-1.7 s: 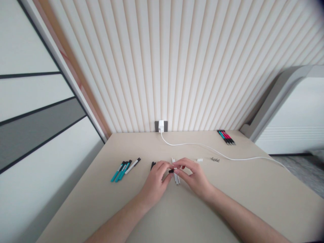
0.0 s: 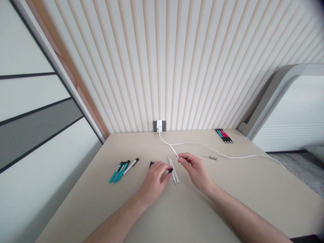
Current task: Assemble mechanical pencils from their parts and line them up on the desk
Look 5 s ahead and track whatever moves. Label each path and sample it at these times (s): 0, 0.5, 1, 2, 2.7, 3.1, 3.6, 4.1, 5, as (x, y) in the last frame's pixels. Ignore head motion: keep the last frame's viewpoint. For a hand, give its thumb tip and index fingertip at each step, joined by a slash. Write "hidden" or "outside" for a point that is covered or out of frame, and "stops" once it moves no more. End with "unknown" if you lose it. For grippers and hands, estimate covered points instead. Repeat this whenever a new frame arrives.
teal pencil barrel with black clip: (124, 170) (124, 170) (124, 170) (124, 170) hidden hidden (149, 154) (153, 157) (160, 165)
black pencil grip section: (170, 171) (170, 173) (170, 170) (170, 169) (174, 169) (175, 170) (179, 168) (182, 166) (184, 173)
thin white lead tube: (176, 154) (179, 159) (172, 164) (173, 165) (176, 164) (177, 162) (171, 163) (178, 161) (179, 164)
left hand: (170, 174)/(173, 172) (171, 175)/(174, 172) (170, 173)/(172, 171) (168, 171)/(168, 166) (129, 161)/(128, 165) (132, 159)/(131, 162) (142, 148)/(142, 146) (146, 151)/(146, 150) (159, 160)/(159, 157)
right hand: (180, 159)/(176, 157) (179, 163)/(177, 164) (175, 168)/(173, 159) (174, 169)/(173, 168) (177, 166)/(174, 166) (177, 167)/(174, 166) (176, 169)/(172, 169) (181, 165)/(180, 169) (199, 156)/(196, 155)

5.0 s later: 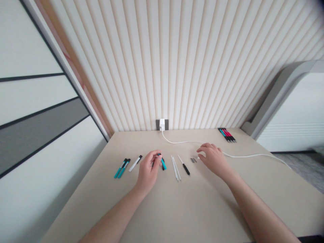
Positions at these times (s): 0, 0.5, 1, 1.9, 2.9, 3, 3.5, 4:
teal pencil barrel with black clip: (163, 161) (164, 157) (170, 157) (170, 156) (164, 155) (166, 157) (163, 156) (165, 158)
black pencil grip section: (186, 169) (186, 169) (186, 169) (186, 169) (185, 164) stops
right hand: (201, 154)/(198, 153) (196, 151)/(194, 152) (183, 158)/(181, 155) (183, 158)/(179, 157) (183, 165)/(184, 167) (184, 167)/(186, 169) (186, 163)/(183, 165) (184, 163)/(181, 163)

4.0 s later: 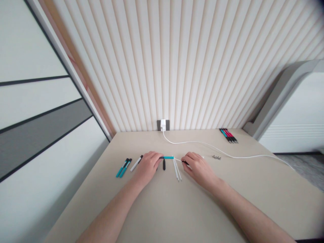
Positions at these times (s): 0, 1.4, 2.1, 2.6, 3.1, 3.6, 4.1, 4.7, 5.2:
teal pencil barrel with black clip: (166, 158) (171, 164) (168, 159) stops
black pencil grip section: (186, 163) (187, 162) (184, 156) (185, 158) (183, 159) (183, 155) (183, 159) stops
left hand: (162, 160)/(166, 158) (168, 166)/(171, 165) (165, 162)/(167, 161) stops
right hand: (185, 163)/(182, 164) (182, 165)/(182, 162) (187, 158)/(185, 151) (186, 161)/(185, 155) (186, 158)/(185, 159) (188, 157)/(184, 153) (186, 157)/(186, 165) (186, 158)/(185, 167) (186, 158)/(184, 163)

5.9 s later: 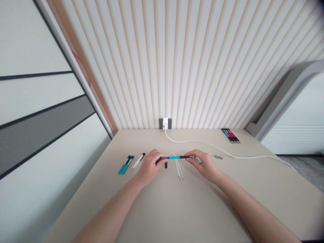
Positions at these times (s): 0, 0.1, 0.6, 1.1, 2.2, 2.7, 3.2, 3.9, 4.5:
left hand: (167, 160)/(169, 157) (168, 161)/(170, 159) (165, 156)/(167, 153) (164, 156)/(166, 156) (165, 156)/(166, 156) (164, 155)/(165, 154) (163, 155)/(164, 153) stops
right hand: (188, 158)/(186, 157) (189, 157)/(189, 165) (192, 153)/(189, 157) (191, 156)/(190, 163) (207, 148)/(206, 149) (202, 155)/(200, 153) (218, 147)/(217, 148) (216, 152)/(215, 152) (194, 152)/(191, 151)

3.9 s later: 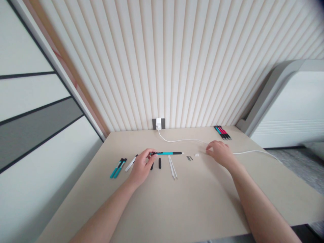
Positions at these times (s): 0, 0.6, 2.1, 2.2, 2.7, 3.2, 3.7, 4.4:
black pencil grip section: (177, 153) (177, 151) (178, 153) (179, 154) (178, 156) (178, 162) (168, 165) (167, 175)
small silver pencil tip: hidden (184, 150) (184, 153) (185, 153) hidden hidden hidden (167, 183)
left hand: (156, 155)/(157, 154) (156, 155)/(156, 153) (157, 156)/(157, 154) (157, 156)/(158, 155) (157, 157)/(157, 155) (157, 156)/(158, 154) (162, 157)/(151, 141) (168, 164)/(165, 146)
right hand: (209, 150)/(208, 150) (187, 152)/(185, 151) (184, 154)/(183, 155) (184, 155)/(184, 160) (184, 155)/(184, 164) (182, 160)/(186, 176) (171, 168)/(172, 179) (168, 176)/(172, 184)

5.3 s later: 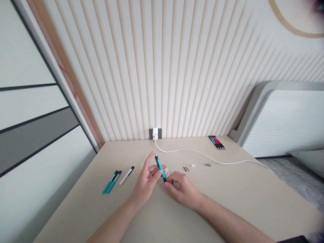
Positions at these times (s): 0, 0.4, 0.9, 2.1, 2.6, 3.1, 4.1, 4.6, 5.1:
teal pencil barrel with black clip: (159, 164) (201, 137) (212, 142) stops
black pencil grip section: (165, 180) (207, 146) (216, 149) stops
left hand: (161, 170)/(152, 153) (164, 181)/(170, 181) (164, 183)/(172, 183) (158, 177)/(163, 177) (156, 176)/(161, 175) (134, 161)/(135, 161) (141, 171)/(142, 172) (132, 172)/(134, 172) (135, 171)/(136, 170)
right hand: (167, 185)/(168, 188) (207, 147)/(206, 150) (215, 150)/(218, 153) (219, 151)/(220, 151) (219, 150)/(220, 152) (218, 150)/(221, 150) (181, 167)/(176, 166) (188, 160)/(185, 160) (182, 168)/(180, 168)

